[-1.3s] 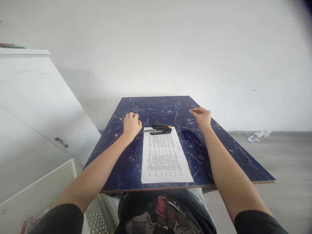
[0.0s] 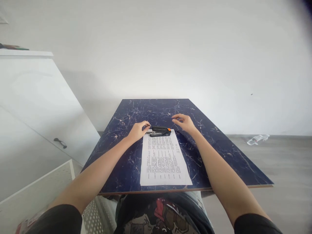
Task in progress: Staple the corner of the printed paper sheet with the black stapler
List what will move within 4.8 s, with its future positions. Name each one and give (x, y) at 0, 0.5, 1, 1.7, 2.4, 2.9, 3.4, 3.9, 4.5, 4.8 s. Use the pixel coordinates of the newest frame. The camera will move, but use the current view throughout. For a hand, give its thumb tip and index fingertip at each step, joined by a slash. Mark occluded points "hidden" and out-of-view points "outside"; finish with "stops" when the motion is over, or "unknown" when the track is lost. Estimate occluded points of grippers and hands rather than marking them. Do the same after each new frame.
printed white paper sheets: (163, 157) (163, 157) (163, 157) (163, 157) (155, 157) (163, 155) stops
left hand: (149, 126)/(150, 126) (149, 133)/(151, 133) (149, 134)/(151, 134) (147, 134)/(151, 129) (156, 134)/(156, 124) (144, 133)/(146, 130) (152, 130)/(153, 126) (151, 130)/(151, 125) (144, 128)/(142, 129) (144, 129)/(143, 129)
right hand: (174, 120)/(173, 118) (164, 134)/(161, 130) (164, 133)/(161, 130) (169, 136)/(165, 129) (166, 136)/(162, 131) (171, 134)/(166, 130) (170, 134)/(164, 129) (168, 135)/(163, 127) (165, 127)/(163, 126) (163, 135)/(164, 131)

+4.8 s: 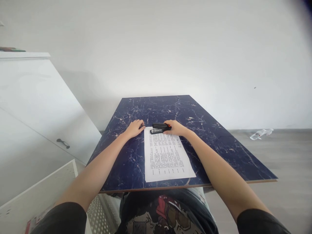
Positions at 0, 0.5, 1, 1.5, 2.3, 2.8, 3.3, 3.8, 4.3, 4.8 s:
black stapler with orange button: (160, 128) (160, 129) (164, 127) (207, 126) (208, 126) (208, 126) (208, 126) (208, 126) (198, 124) (183, 124)
printed white paper sheets: (166, 153) (166, 153) (169, 152) (213, 150) (216, 150) (216, 150) (216, 150) (216, 150) (206, 147) (190, 145)
left hand: (145, 127)/(143, 127) (144, 127)/(143, 127) (143, 126)/(143, 127) (143, 126)/(143, 127) (152, 129)/(150, 132) (159, 139)/(152, 142) (159, 139)/(152, 142) (160, 138)/(152, 141) (161, 138)/(153, 141) (161, 135)/(154, 140)
right hand: (164, 133)/(164, 129) (164, 133)/(164, 129) (168, 132)/(167, 128) (210, 132)/(210, 128) (176, 119)/(178, 122) (157, 130)/(159, 133) (156, 130)/(158, 133) (215, 111)/(212, 112) (203, 117)/(197, 119) (187, 116)/(182, 120)

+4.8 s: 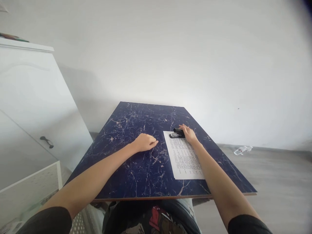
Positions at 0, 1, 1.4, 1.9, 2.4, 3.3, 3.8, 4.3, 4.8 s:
black stapler with orange button: (178, 133) (148, 134) (136, 134) stops
printed white paper sheets: (184, 155) (149, 158) (135, 160) stops
small silver strip of staples: (185, 129) (185, 129) (181, 128) (167, 125) (130, 122) (133, 125) stops
left hand: (157, 142)/(150, 146) (162, 167)/(153, 166) (161, 166)/(151, 162) (155, 172)/(147, 163) (158, 168)/(149, 161) (161, 164)/(150, 160) stops

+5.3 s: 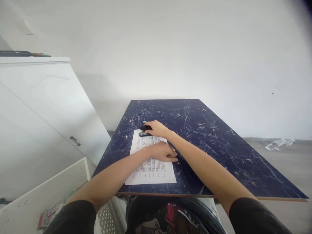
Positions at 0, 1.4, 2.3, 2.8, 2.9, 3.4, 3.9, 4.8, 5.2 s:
black stapler with orange button: (148, 131) (183, 127) (160, 148) (167, 143) (171, 138) (190, 129) (188, 130) (184, 130) (184, 130)
printed white paper sheets: (151, 156) (150, 156) (163, 164) (168, 160) (168, 160) (167, 159) (169, 163) (174, 165) (174, 165)
left hand: (177, 161)/(166, 158) (153, 132)/(152, 130) (155, 130)/(157, 132) (159, 133)/(161, 132) (159, 133)/(161, 132) (160, 133)/(166, 132) (160, 135)/(170, 134) (162, 137)/(172, 135) (162, 137)/(172, 135)
right hand: (146, 132)/(145, 128) (178, 126)/(177, 124) (158, 151)/(152, 144) (167, 146)/(166, 143) (171, 142)/(170, 139) (188, 131)/(185, 126) (184, 133)/(182, 130) (180, 122)/(180, 129) (180, 122)/(181, 130)

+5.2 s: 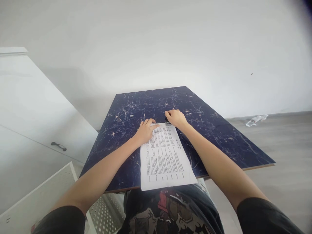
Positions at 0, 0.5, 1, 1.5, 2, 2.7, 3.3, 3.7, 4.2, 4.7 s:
right hand: (167, 112)/(168, 120) (166, 113)/(168, 119) (165, 114)/(167, 120) (166, 114)/(168, 120) (166, 114)/(168, 120) (165, 114)/(168, 120) (164, 117)/(167, 122) (163, 118)/(166, 121) (167, 113)/(169, 119) (172, 110)/(174, 116)

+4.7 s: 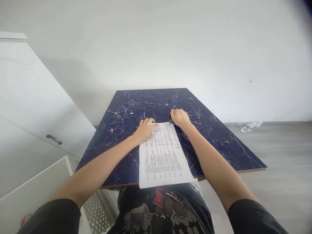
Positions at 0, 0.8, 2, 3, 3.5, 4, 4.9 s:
black stapler with orange button: (176, 118) (178, 113) (163, 126) (163, 123) stops
printed white paper sheets: (162, 153) (162, 153) (165, 151) (158, 145) stops
right hand: (172, 110)/(173, 116) (179, 104)/(177, 111) (159, 115)/(160, 124) (159, 117)/(162, 120) (164, 123)/(164, 120) (171, 111)/(170, 120) (162, 112)/(160, 118)

